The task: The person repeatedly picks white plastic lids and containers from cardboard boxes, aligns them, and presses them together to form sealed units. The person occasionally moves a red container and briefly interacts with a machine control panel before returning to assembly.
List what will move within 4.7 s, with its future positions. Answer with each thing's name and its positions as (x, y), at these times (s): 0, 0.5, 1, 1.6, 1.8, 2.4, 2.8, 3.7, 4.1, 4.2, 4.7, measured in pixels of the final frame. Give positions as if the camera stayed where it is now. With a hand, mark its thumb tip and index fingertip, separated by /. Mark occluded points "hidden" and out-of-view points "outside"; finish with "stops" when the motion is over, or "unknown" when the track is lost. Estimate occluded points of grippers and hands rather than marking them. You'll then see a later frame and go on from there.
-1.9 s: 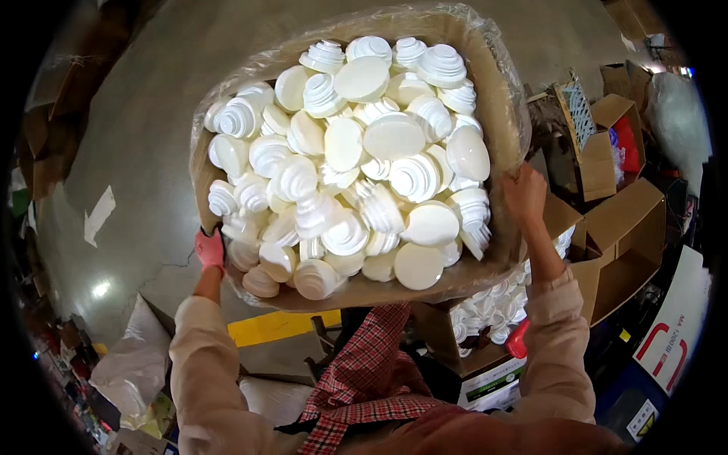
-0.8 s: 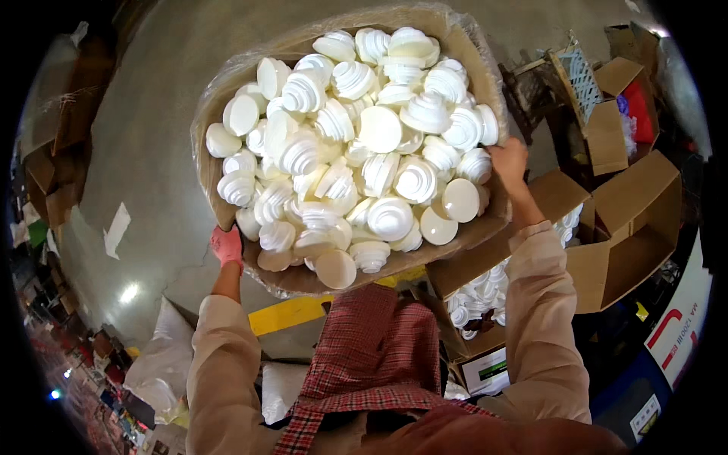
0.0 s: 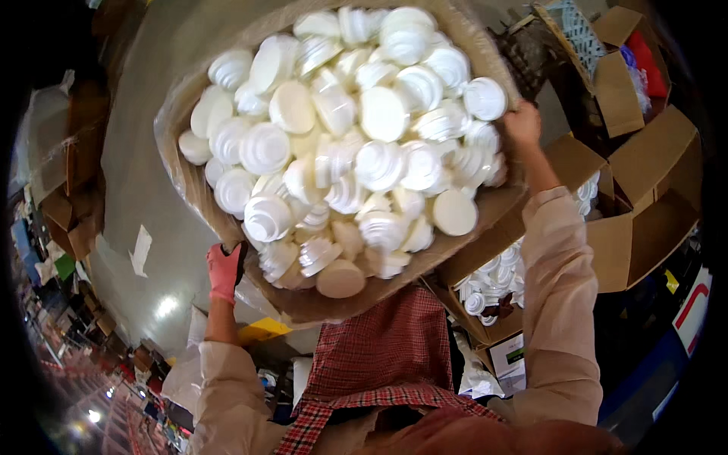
large plastic-lined cardboard box: (347, 154) (327, 164) (339, 180) stops
shallow white plastic dish: hidden hidden hidden hidden hidden (503, 316) (503, 316) (533, 359) (502, 330) (501, 329) (504, 320)
thin white plastic stick: hidden hidden hidden hidden hidden hidden hidden (548, 339) (516, 310) (512, 324) (529, 371)
left hand: (238, 244)/(223, 247) (227, 237)/(215, 235) (286, 195)/(273, 172) (386, 154)/(382, 122) (322, 200)/(303, 179) (415, 364)/(421, 353) (479, 341)/(493, 335) (506, 360)/(520, 336) (508, 332)/(529, 304) (505, 332)/(525, 303) (497, 324)/(515, 297)
right hand: (501, 110)/(508, 104) (480, 121)/(492, 115) (463, 302)/(463, 293) (419, 356)/(418, 340) (413, 352)/(414, 338) (477, 381)/(478, 378) (480, 312)/(493, 312) (524, 342)/(543, 341) (512, 347)/(531, 345) (509, 344)/(520, 340) (530, 377)/(533, 372)

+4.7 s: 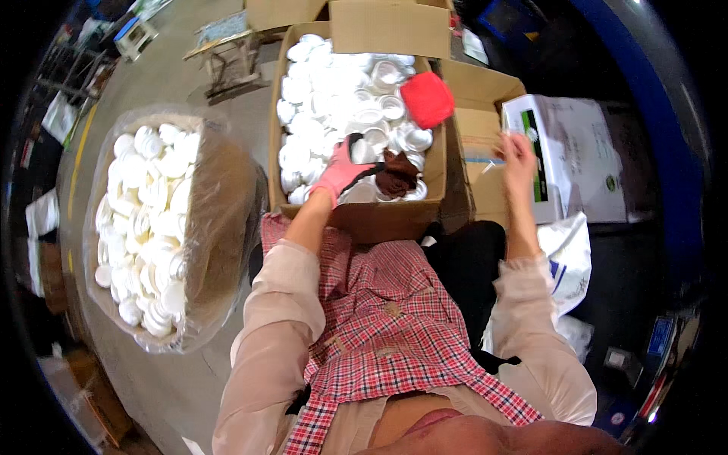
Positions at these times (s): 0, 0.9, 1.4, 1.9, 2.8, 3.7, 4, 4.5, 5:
brown cloth: (397, 175) (394, 172) (371, 138) (390, 133) (346, 184) (379, 188) (391, 187) stops
shallow white plastic dish: (363, 151) (350, 142) (359, 149) (378, 154) (330, 140) (315, 132) (331, 133) (328, 128) (353, 126)
left hand: (380, 166)/(359, 136) (307, 118)/(357, 119) (335, 121)/(372, 123) (380, 145)/(386, 133) (336, 149)/(320, 120) (290, 122)/(322, 112) (297, 116)/(340, 109) (362, 144)/(352, 114) (372, 140)/(354, 106)
right hand: (512, 140)/(507, 136) (395, 176)/(397, 158) (384, 151)/(378, 135) (399, 145)/(391, 127) (356, 175)/(340, 163) (381, 180)/(374, 166) (395, 146)/(401, 136) (397, 119)/(389, 110) (398, 138)/(393, 101)

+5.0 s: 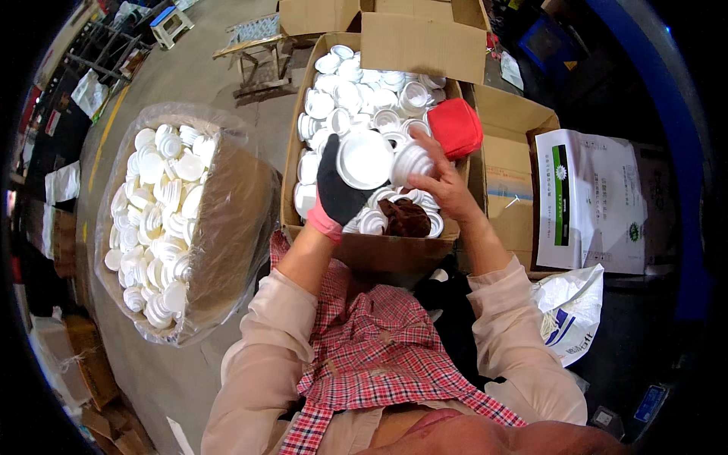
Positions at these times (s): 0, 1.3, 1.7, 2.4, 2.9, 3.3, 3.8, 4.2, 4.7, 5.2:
shallow white plastic dish: (365, 159) (379, 162) (376, 162) (375, 160) (369, 181) (317, 187) (330, 197) hidden hidden hidden
ribbed white plastic lid: (412, 164) (398, 165) (392, 164) (377, 158) (374, 182) (321, 188) (334, 199) hidden hidden hidden
left hand: (386, 175)/(370, 136) (387, 174)/(386, 135) (393, 179)/(383, 137) (346, 153)/(375, 144) (358, 170)/(373, 160) (295, 173)/(316, 161) (319, 191)/(325, 177) (194, 256)/(171, 247) (209, 269)/(198, 264) (216, 241)/(209, 241)
right hand: (413, 176)/(413, 133) (392, 195)/(406, 146) (389, 198)/(401, 149) (404, 172)/(401, 133) (374, 220)/(383, 155) (355, 225)/(354, 150) (339, 231)/(335, 167) (372, 209)/(368, 197) (351, 194)/(345, 187) (327, 209)/(323, 199)

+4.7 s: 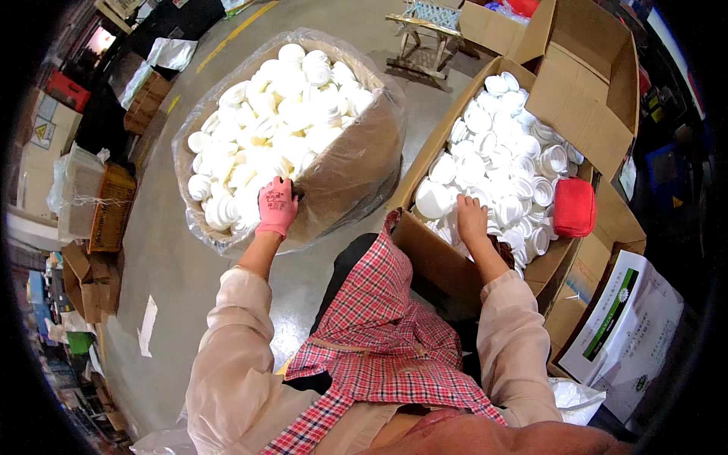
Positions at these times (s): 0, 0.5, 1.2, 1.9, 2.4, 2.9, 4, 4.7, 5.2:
brown cloth: (500, 253) (500, 253) (500, 253) (500, 253) (496, 254) (519, 221) (499, 253) stops
shallow white plastic dish: (435, 199) (429, 194) (488, 166) (523, 172) (502, 164) (525, 182) (470, 135) (507, 149) (549, 184)
ribbed white plastic lid: hidden hidden (540, 210) (577, 206) (525, 205) hidden (512, 209) (532, 185) (537, 196)
left hand: (297, 199)/(289, 188) (323, 178)/(316, 175) (464, 137)/(494, 126) (480, 132)/(530, 147) (479, 139)/(504, 152) (520, 197)/(519, 171) (427, 110)/(474, 122) (494, 165)/(501, 140) (526, 193)/(538, 165)
right hand: (463, 212)/(462, 202) (437, 212)/(438, 201) (548, 207)/(559, 200) (573, 224)/(583, 188) (487, 266)/(505, 251) (526, 224)/(530, 210) (514, 220)/(520, 205) (524, 211)/(559, 175) (521, 227)/(556, 184)

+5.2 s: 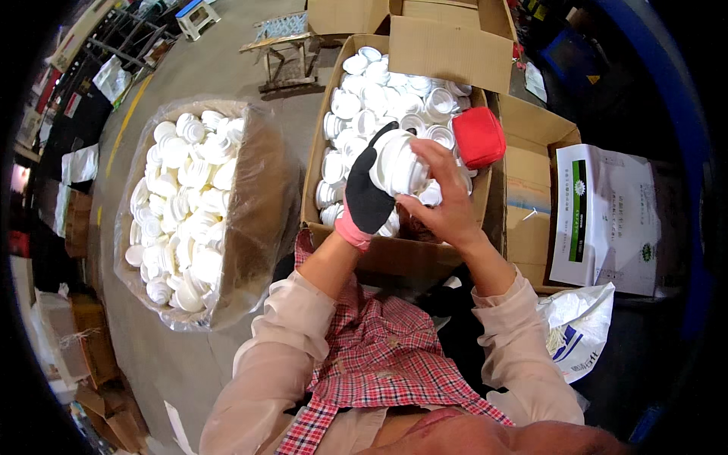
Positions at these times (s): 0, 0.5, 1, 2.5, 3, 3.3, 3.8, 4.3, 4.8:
shallow white plastic dish: (388, 160) (397, 163) (415, 175) (225, 132) hidden hidden hidden hidden hidden
ribbed white plastic lid: (403, 166) (412, 167) (424, 178) (230, 132) hidden hidden hidden hidden hidden
round white lidded container: hidden hidden hidden hidden hidden hidden (180, 190) (134, 233) (134, 276)
left hand: (392, 168)/(396, 133) (377, 152)/(407, 132) (428, 191)/(420, 146) (215, 158)/(233, 142) (243, 142)/(226, 134) (230, 145)/(217, 135) (198, 200)/(173, 184) (149, 232)/(125, 232) (155, 236)/(139, 228)
right hand: (403, 200)/(415, 146) (410, 199)/(427, 147) (455, 147)/(428, 145) (395, 217)/(387, 195) (391, 244)/(386, 215) (389, 246)/(391, 224) (391, 244)/(394, 225) (398, 241)/(403, 223) (396, 241)/(403, 225)

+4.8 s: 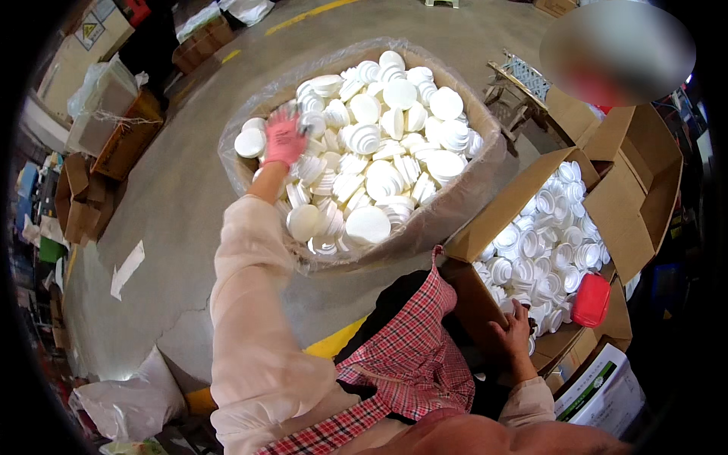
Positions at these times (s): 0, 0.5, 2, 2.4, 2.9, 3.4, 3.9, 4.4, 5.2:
shallow white plastic dish: hidden hidden (517, 369) (547, 369) (570, 336) (560, 297) (569, 277) (558, 262) (565, 265)
thin white plastic stick: hidden hidden (527, 359) (555, 363) (565, 398) (573, 444) hidden hidden hidden
left hand: (307, 131)/(297, 109) (304, 117)/(280, 96) (526, 330)/(538, 323) (524, 328)/(536, 325) (564, 340)/(563, 333) (548, 310)/(559, 296) (581, 267)/(579, 259) (561, 240)/(572, 245) (570, 248)/(580, 247)
right hand: (493, 325)/(506, 318) (495, 326)/(508, 318) (516, 376)/(529, 369) (546, 364)/(554, 362) (565, 355)/(581, 344) outside (535, 365)/(532, 362) (566, 367)/(567, 364) (581, 305)/(611, 290)

